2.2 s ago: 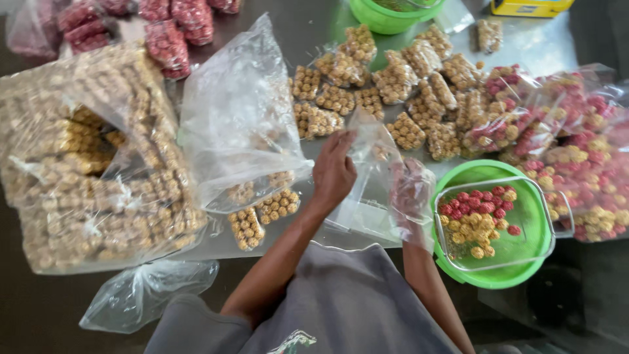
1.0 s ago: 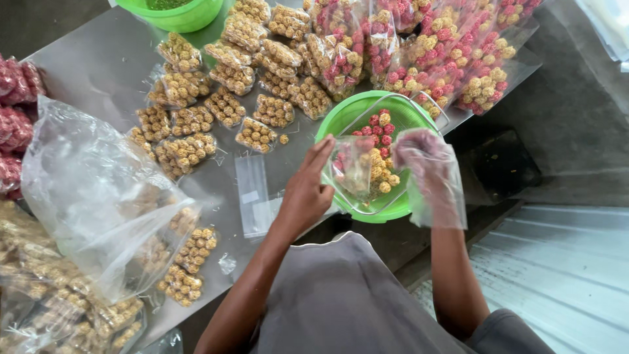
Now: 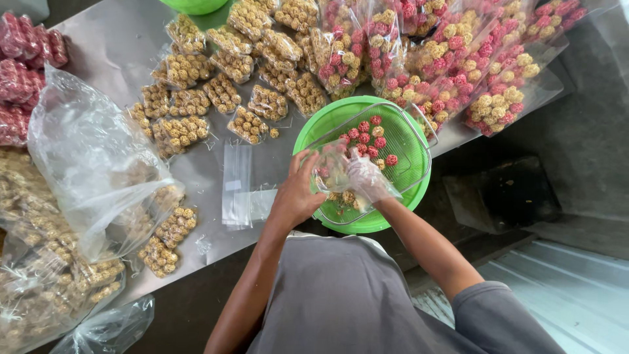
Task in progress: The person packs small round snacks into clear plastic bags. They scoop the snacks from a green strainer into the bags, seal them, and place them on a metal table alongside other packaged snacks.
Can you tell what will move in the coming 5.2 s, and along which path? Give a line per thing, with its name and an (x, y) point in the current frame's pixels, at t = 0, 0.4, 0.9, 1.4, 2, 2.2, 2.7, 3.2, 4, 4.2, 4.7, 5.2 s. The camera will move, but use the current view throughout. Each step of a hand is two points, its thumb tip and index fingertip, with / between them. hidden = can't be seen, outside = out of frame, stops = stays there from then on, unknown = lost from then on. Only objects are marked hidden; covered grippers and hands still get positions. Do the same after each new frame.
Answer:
clear bag for mixed red and yellow snacks: (332, 171) (335, 169) (333, 165) (325, 171) (323, 171) (326, 172) (324, 178) (329, 176) (331, 173) (332, 170) (332, 153) (330, 162)
left hand: (323, 196)/(315, 151) (332, 195)/(321, 146) (331, 194)/(315, 143) (326, 200)/(310, 149) (327, 203)/(310, 148) (324, 200)/(312, 151) (324, 198)/(311, 152) (328, 202)/(316, 151) (315, 198)/(315, 158) (311, 195)/(311, 152) (315, 185)/(314, 131) (322, 187)/(315, 141)
right hand: (334, 182)/(331, 154) (343, 155)/(348, 144) (369, 146)/(381, 112) (356, 186)/(354, 157) (324, 169)/(331, 139) (355, 156)/(354, 144) (347, 208)/(341, 184) (356, 169)/(357, 144) (370, 139)/(365, 145) (369, 116)/(381, 114) (329, 180)/(333, 158) (345, 192)/(345, 176)

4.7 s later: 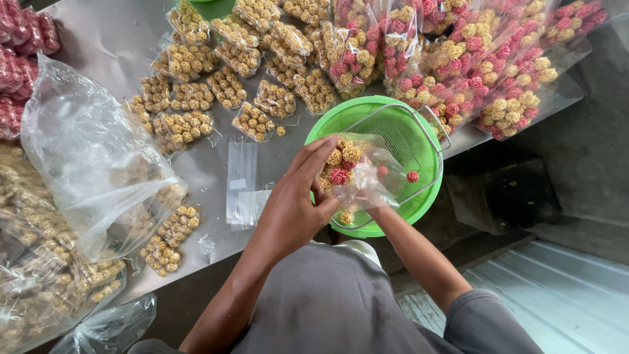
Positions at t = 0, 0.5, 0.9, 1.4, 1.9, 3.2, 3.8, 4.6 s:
clear bag for mixed red and yellow snacks: (349, 167) (342, 169) (347, 170) (346, 169) (352, 166) (350, 170) (343, 159) (363, 157)
left hand: (330, 200)/(330, 142) (333, 195)/(327, 146) (353, 193)/(339, 145) (331, 178)/(330, 144) (355, 181)/(341, 144) (340, 180)/(341, 142) (360, 176)/(332, 136) (333, 170)/(331, 132)
right hand: (336, 181)/(341, 158) (353, 194)/(352, 177) (392, 158)/(395, 135) (355, 158)/(356, 137) (360, 212)/(370, 178) (389, 129)/(393, 114) (324, 204)/(323, 189) (386, 171)/(387, 167)

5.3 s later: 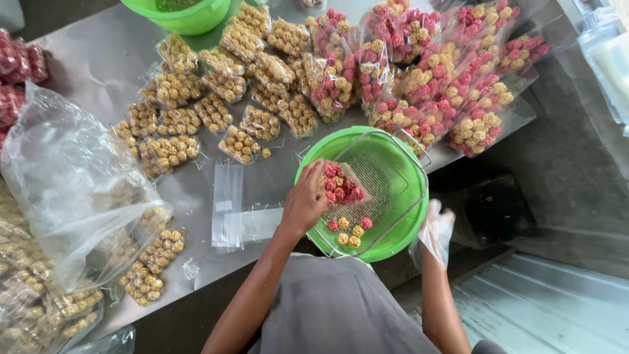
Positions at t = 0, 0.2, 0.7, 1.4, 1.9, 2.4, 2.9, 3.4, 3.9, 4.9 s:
clear bag for mixed red and yellow snacks: (340, 185) (342, 184) (313, 159) (309, 163) (249, 165) (265, 184) (297, 169) (301, 165) (300, 161) outside
green plastic bowl: (362, 194) (352, 187) (329, 164) stops
wire mesh strainer: (365, 193) (358, 188) (330, 162) stops
left hand: (321, 194)/(321, 156) (326, 197)/(325, 157) (299, 171)/(291, 135) (295, 177)/(294, 140) (229, 189)/(214, 145) (250, 207)/(231, 165) (287, 186)/(267, 157) (298, 192)/(285, 156) (283, 178)/(277, 144) (199, 199)/(196, 190)
right hand: (428, 196)/(433, 204) (405, 209)/(402, 215) (304, 203)/(315, 178) (330, 173)/(329, 159) (283, 176)/(276, 158) (304, 211)/(297, 197) (309, 222)/(301, 212) (293, 169)/(295, 144) (306, 189)/(303, 179) outside

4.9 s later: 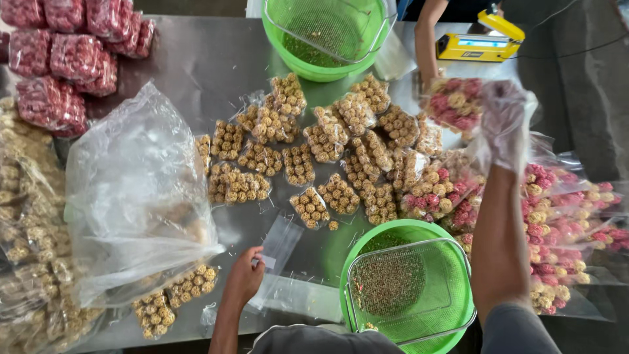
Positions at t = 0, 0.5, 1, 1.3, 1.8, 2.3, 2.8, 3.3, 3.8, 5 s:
clear bag for mixed red and yellow snacks: (456, 104) (416, 88) (408, 92) stops
small packet of yellow snacks: (310, 207) (310, 207) (310, 207) (310, 207) (325, 215) (393, 294) (408, 290) (312, 253) (236, 263) hidden
large translucent plastic bag: (140, 197) (140, 197) (140, 197) (140, 197) (140, 197) (140, 197) (140, 197) (140, 197) (140, 197) (124, 165)
left hand: (263, 262)/(261, 248) (266, 271)/(262, 259) (274, 267)/(272, 257) (294, 250)/(291, 241) (299, 231)/(290, 228) (394, 292)/(395, 288) (411, 323)/(419, 316) (295, 253)/(296, 254) (219, 273)/(214, 271) (44, 169)/(26, 168)
right hand: (482, 94)/(486, 94) (448, 76)/(440, 70) (346, 183)/(347, 183) (309, 210)/(311, 205) (338, 227)/(342, 225) (393, 306)/(402, 285) (406, 296)/(414, 285) (351, 243)/(335, 239) (235, 250)/(243, 223) (114, 139)/(119, 133)

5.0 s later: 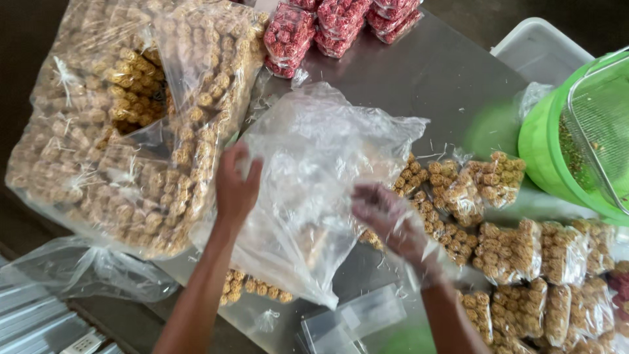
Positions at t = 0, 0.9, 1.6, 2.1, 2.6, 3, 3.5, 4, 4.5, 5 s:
small packet of red snacks: hidden (295, 36) (444, 341) outside outside outside outside outside outside hidden
left hand: (259, 163)/(246, 149) (300, 37)/(266, 24) outside/(417, 339) outside outside outside outside outside outside outside
right hand: (355, 209)/(354, 191) (306, 24)/(291, 35) outside/(454, 337) outside outside outside outside outside outside outside

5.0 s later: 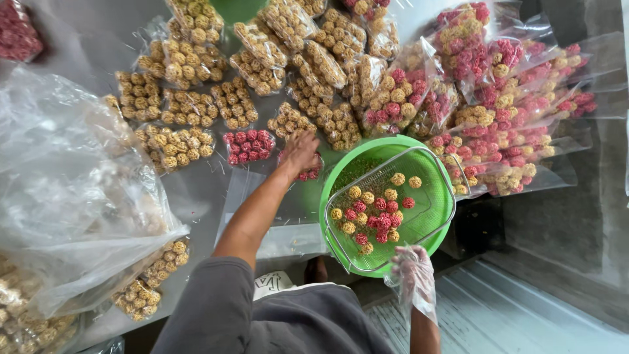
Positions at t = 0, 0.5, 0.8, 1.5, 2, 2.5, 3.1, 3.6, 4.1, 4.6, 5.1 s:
small packet of yellow snacks: (291, 122) (291, 122) (291, 122) (291, 122) (291, 122) (291, 122) (291, 122) (291, 122) (273, 128) (363, 240) (383, 269)
small packet of red snacks: (307, 167) (296, 162) (336, 214) (383, 269) (363, 280) (230, 238) (178, 200) stops
left hand: (314, 158)/(315, 143) (306, 171)/(295, 155) (340, 208)/(325, 194) (375, 258)/(375, 260) (365, 262)/(362, 265) (234, 237)/(216, 223) (253, 212)/(247, 200) (255, 267)/(253, 260) (270, 233)/(249, 201) (357, 247)/(358, 240) (380, 258)/(381, 259)
right hand: (401, 261)/(406, 249) (385, 238)/(384, 245) (368, 245)/(363, 226) (385, 268)/(377, 261) (384, 246)/(376, 242) (304, 144)/(299, 138) (306, 139)/(310, 135) (291, 121)/(289, 121) (308, 123)/(302, 120) (403, 255)/(390, 234) (388, 256)/(379, 252)

